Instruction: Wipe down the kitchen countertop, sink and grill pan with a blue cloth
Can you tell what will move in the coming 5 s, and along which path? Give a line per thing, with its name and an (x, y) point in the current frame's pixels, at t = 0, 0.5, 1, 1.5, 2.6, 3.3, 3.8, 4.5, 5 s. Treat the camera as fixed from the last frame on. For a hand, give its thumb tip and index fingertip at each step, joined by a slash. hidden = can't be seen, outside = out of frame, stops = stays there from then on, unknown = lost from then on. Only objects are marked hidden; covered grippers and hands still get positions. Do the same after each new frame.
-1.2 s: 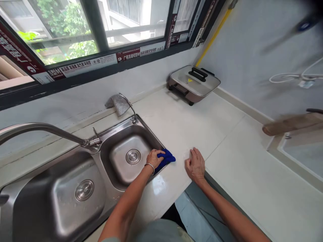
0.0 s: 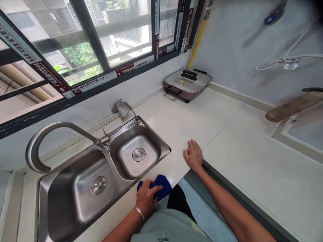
blue cloth: (159, 186) (171, 156) (173, 156) (157, 185) (162, 131) (148, 114) (142, 108) (173, 136) (173, 165)
left hand: (154, 198)/(161, 187) (168, 163)/(171, 156) (168, 162)/(172, 156) (154, 195)/(160, 184) (161, 135)/(162, 129) (146, 114)/(147, 113) (143, 108)/(143, 107) (172, 139)/(174, 136) (173, 169)/(176, 165)

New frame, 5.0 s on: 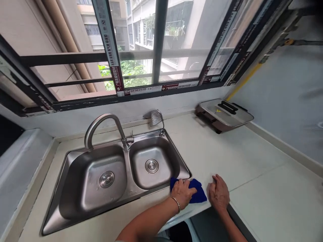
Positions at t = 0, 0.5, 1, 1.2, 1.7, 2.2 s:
blue cloth: (192, 190) (157, 203) (143, 191) (139, 186) (133, 159) (135, 176)
left hand: (191, 195)/(196, 192) (154, 214)/(160, 202) (138, 192)/(141, 187) (134, 186)/(138, 181) (131, 161)/(132, 157) (134, 176)/(135, 172)

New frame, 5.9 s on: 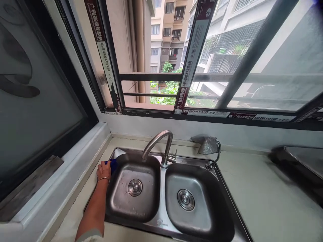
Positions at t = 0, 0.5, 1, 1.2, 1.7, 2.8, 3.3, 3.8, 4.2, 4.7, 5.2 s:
blue cloth: (110, 165) (98, 195) (111, 215) (130, 227) outside (242, 169) (303, 195) outside outside outside hidden
left hand: (110, 166)/(111, 162) (97, 192)/(99, 188) (107, 213)/(105, 209) (128, 232)/(124, 222) outside (244, 170)/(238, 165) (303, 197)/(299, 190) outside outside outside unknown

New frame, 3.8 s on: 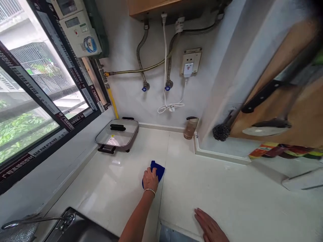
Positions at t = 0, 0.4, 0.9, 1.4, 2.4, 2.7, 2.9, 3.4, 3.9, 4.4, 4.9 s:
blue cloth: (157, 171) (181, 196) (178, 207) (186, 195) (181, 175) (173, 183) (174, 196) (159, 178) (147, 166) (137, 150) (122, 143)
left hand: (155, 176)/(156, 170) (179, 197)/(174, 184) (177, 208)/(169, 204) (187, 191)/(176, 188) (173, 186)/(173, 189) (157, 178)/(171, 177) (165, 186)/(164, 176) (173, 207)/(184, 202) (121, 183)/(126, 182) (110, 165)/(111, 162) (107, 147)/(101, 146)
right hand: (207, 232)/(195, 217) (208, 233)/(194, 216) (208, 234)/(195, 219) (207, 202)/(193, 202) (183, 169)/(182, 165) (180, 168)/(178, 167) (177, 179)/(176, 179) unknown

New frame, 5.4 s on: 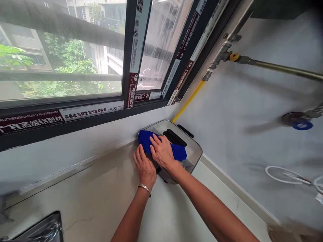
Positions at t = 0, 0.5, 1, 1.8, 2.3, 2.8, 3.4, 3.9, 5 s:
blue cloth: (161, 147) (154, 137) (155, 146) (155, 138) (153, 145) (154, 141) (159, 135) (156, 143) (196, 151)
left hand: (147, 160)/(141, 145) (155, 157)/(149, 156) (153, 156)/(149, 156) (153, 157)/(151, 158) (154, 158)/(149, 151) (153, 157)/(151, 158) (154, 157)/(151, 160) (154, 157)/(150, 159) (157, 156)/(152, 158)
right hand: (152, 146)/(150, 138) (145, 135)/(144, 129) (150, 148)/(141, 143) (144, 133)/(144, 130) (143, 148)/(137, 143) (140, 137)/(142, 129) (146, 129)/(149, 128) (148, 145)/(144, 139) (197, 146)/(196, 148)

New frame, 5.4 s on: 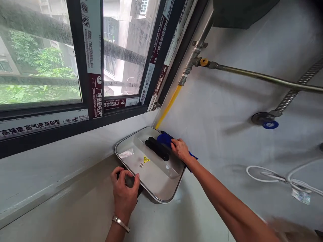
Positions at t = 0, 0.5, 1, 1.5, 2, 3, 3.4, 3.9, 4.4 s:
blue cloth: (170, 143) (151, 131) (137, 136) (126, 148) (148, 166) (161, 187) (163, 180) (179, 158) (174, 145)
left hand: (137, 174)/(132, 178) (136, 175)/(133, 179) (134, 176)/(132, 179) (132, 177)/(129, 180) (123, 178)/(123, 170) (135, 168)/(129, 173) (132, 164)/(129, 168) (135, 164)/(130, 170) (134, 165)/(129, 171)
right hand: (172, 144)/(171, 144) (155, 133)/(153, 133) (143, 136)/(139, 138) (124, 156)/(119, 153) (137, 182)/(134, 172) (151, 199)/(149, 182) (171, 192)/(170, 177) (186, 159)/(189, 154) (180, 144)/(177, 145)

